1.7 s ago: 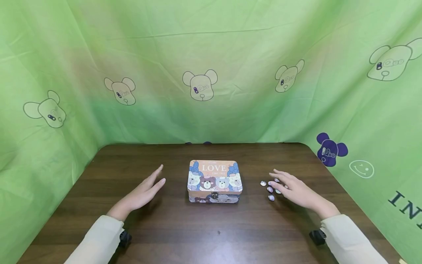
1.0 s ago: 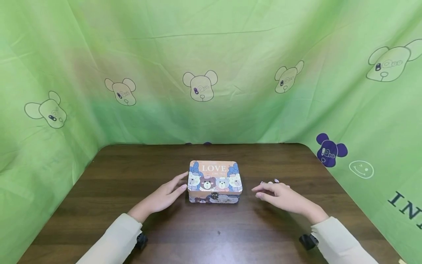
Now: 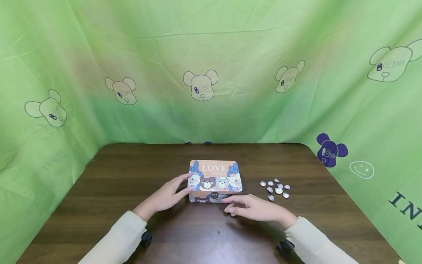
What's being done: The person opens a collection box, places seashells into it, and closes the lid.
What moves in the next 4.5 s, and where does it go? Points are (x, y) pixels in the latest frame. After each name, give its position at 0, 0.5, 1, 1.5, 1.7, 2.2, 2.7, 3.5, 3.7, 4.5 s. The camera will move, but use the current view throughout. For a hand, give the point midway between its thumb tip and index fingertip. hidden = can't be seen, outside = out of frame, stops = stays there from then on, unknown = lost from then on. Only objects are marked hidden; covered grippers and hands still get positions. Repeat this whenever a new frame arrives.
bear-print tin box with hinged lid: (215, 181) (215, 181) (215, 181) (216, 181) (216, 181) (215, 181) (215, 181) (215, 179) (215, 177) (214, 172)
left hand: (203, 180) (204, 181) (204, 181) (204, 181) (203, 179) (204, 176) (203, 170) (201, 156) (200, 154) (200, 145)
right hand: (237, 205) (232, 205) (226, 205) (226, 199) (226, 197) (227, 194) (240, 183) (253, 162) (252, 160) (249, 151)

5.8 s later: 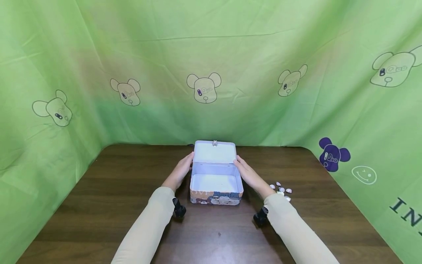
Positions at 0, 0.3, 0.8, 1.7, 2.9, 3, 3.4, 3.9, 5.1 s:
small purple-white seashell: (265, 186) (265, 186) (265, 186) (265, 186) (265, 186) (264, 187) (264, 187) (259, 178) (219, 174)
left hand: (205, 152) (203, 154) (204, 161) (208, 177) stops

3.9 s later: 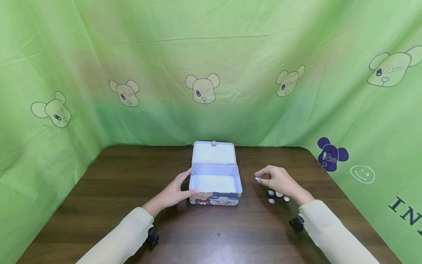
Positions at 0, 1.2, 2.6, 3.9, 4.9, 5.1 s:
small purple-white seashell: (258, 178) (217, 174) hidden hidden hidden hidden
right hand: (268, 178) (227, 174) (210, 181) (226, 176) (266, 176) (272, 177)

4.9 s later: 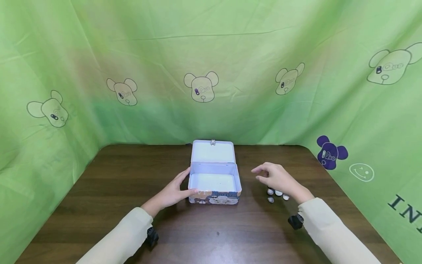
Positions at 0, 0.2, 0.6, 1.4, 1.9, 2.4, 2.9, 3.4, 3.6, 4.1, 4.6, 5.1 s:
small purple-white seashell: (270, 185) (270, 185) (270, 185) (270, 185) (266, 177) (256, 170) (242, 168) (222, 169) (214, 171) (203, 173) (201, 174) hidden
right hand: (266, 175) (272, 176) (278, 184) (278, 184) (275, 176) (265, 170) (251, 168) (231, 170) (223, 171) (212, 173) stops

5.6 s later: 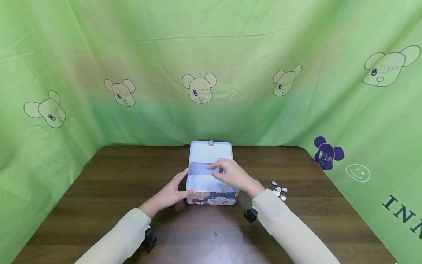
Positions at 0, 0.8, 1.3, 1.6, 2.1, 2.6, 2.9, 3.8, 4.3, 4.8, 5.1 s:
small purple-white seashell: (267, 192) (267, 192) (267, 192) (267, 192) (267, 192) (267, 191) (264, 187) (242, 175) (227, 174) (214, 175) (209, 175)
right hand: (223, 171) (257, 172) (269, 183) (274, 188) (277, 190) (277, 190) (273, 186) (252, 173) (236, 172) (224, 174) (219, 175)

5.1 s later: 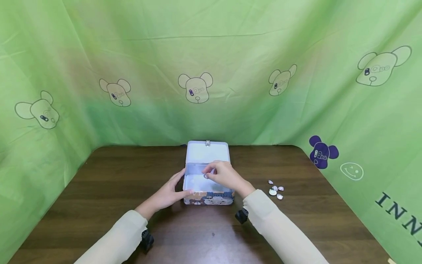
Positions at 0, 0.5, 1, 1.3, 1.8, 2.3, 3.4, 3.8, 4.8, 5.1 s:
small purple-white seashell: (270, 182) (270, 182) (270, 182) (270, 182) (270, 182) (270, 182) (268, 182) (262, 177) (223, 168) (215, 169)
right hand: (216, 174) (216, 174) (225, 173) (239, 173) (268, 175) (280, 180) (277, 183) (271, 177) (234, 169) (225, 170)

